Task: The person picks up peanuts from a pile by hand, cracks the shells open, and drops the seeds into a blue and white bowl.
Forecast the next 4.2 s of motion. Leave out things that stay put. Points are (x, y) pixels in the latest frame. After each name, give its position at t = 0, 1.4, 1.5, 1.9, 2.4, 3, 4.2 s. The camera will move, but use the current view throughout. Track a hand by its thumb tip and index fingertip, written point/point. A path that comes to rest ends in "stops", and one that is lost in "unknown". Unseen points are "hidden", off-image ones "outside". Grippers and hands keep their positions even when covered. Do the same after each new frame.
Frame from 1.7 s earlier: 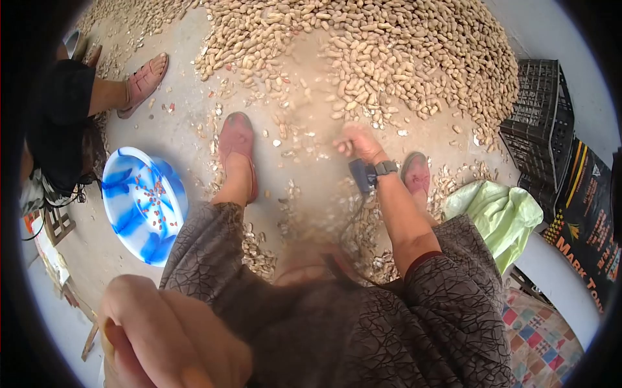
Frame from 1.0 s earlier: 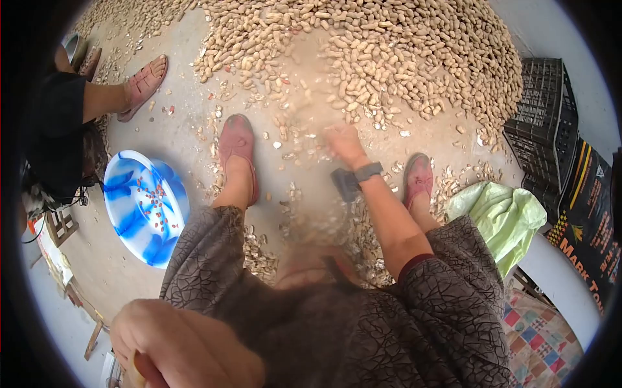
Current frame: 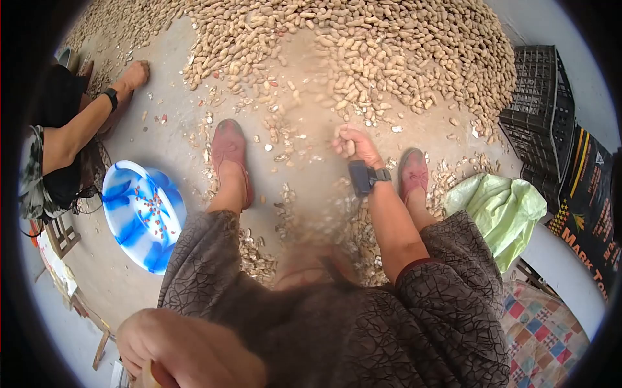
tan peanut pod: hidden (442, 72) (591, 264) hidden hidden hidden hidden
tan peanut pod: (350, 147) (485, 152) (557, 296) outside (509, 365) hidden hidden
right hand: (342, 128)/(335, 131) (491, 52)/(436, 56) unknown

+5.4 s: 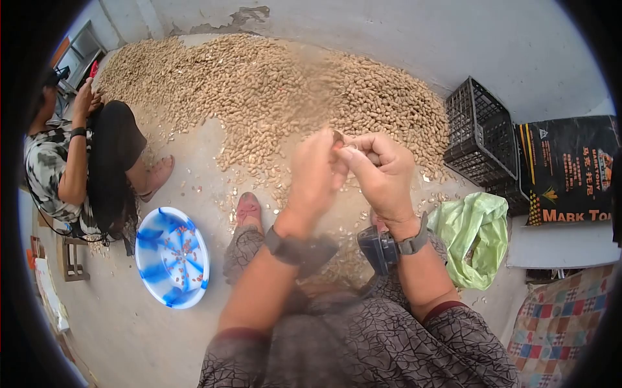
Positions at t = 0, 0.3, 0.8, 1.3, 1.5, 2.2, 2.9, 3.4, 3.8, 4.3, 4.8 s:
tan peanut pod: (338, 141) (346, 144) (358, 142) (353, 151) (354, 150) hidden hidden hidden hidden hidden hidden
tan peanut pod: hidden hidden hidden hidden hidden hidden (361, 142) (361, 145) (363, 149) (369, 148) (368, 154)
tan peanut pod: hidden hidden hidden hidden hidden (384, 170) (389, 164) (393, 160) hidden hidden hidden
left hand: (338, 147)/(341, 150) (334, 133)/(348, 153) (349, 148)/(359, 153) (346, 154)/(347, 165) (346, 155)/(348, 164) (358, 148)/(369, 152) (349, 135)/(363, 146) (353, 138)/(366, 159) (360, 146)/(368, 164) (362, 149)/(377, 163) (355, 139)/(361, 162)
right hand: (346, 151)/(343, 148) (350, 155)/(350, 155) (358, 148)/(360, 148) (359, 158)/(352, 147) (359, 156)/(353, 149) (385, 133)/(367, 156) (385, 142)/(368, 139) (366, 155)/(367, 150) (366, 157)/(376, 163) (365, 156)/(376, 163) (361, 164)/(375, 170)

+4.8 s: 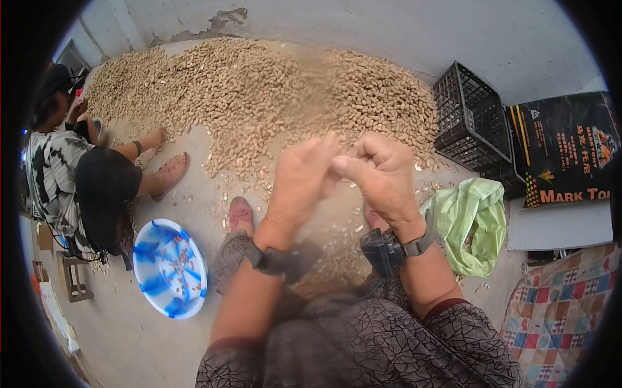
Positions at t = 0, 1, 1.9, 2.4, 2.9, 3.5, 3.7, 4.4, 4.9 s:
tan peanut pod: (345, 151) (338, 150) (335, 157) (334, 159) (346, 154) (336, 161) (337, 167) (328, 181) (330, 174)
left hand: (330, 137)/(339, 160) (317, 134)/(331, 151) (319, 148)/(329, 158) (315, 159)/(324, 163) (333, 169)/(330, 185) (325, 153)/(335, 165) (328, 163)/(336, 169) (326, 185)/(337, 191) (327, 177)/(343, 181)
right hand: (338, 163)/(354, 167) (334, 160)/(338, 171) (331, 167)/(331, 161) (334, 168)/(330, 159) (343, 159)/(336, 154) (333, 170)/(337, 166) (332, 176)/(336, 170) (328, 192)/(322, 178) (335, 175)/(326, 171)

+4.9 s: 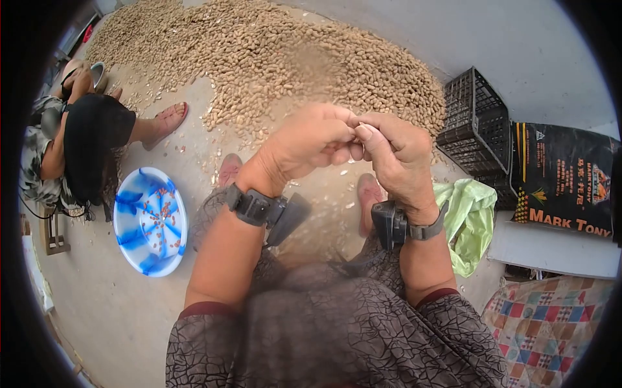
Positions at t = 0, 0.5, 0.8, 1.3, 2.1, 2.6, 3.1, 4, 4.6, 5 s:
tan peanut pod: hidden hidden hidden (366, 125) (367, 102) (378, 113) (377, 119) (372, 120) (374, 116) (357, 122)
left hand: (353, 130)/(367, 139) (352, 108)/(363, 115) (377, 138)/(380, 139) (361, 118)/(367, 126) (362, 100)/(373, 113) (370, 110)/(371, 129) (378, 120)/(382, 139) (368, 116)/(365, 126) (359, 107)/(363, 122) (350, 103)/(353, 123)
right hand: (365, 129)/(355, 123) (383, 102)/(359, 128) (379, 99)/(360, 132) (385, 107)/(364, 111) (375, 109)/(370, 104) (376, 121)/(376, 123) (380, 124)/(388, 133) (364, 134)/(368, 139) (376, 116)/(370, 121) (357, 133)/(363, 131)

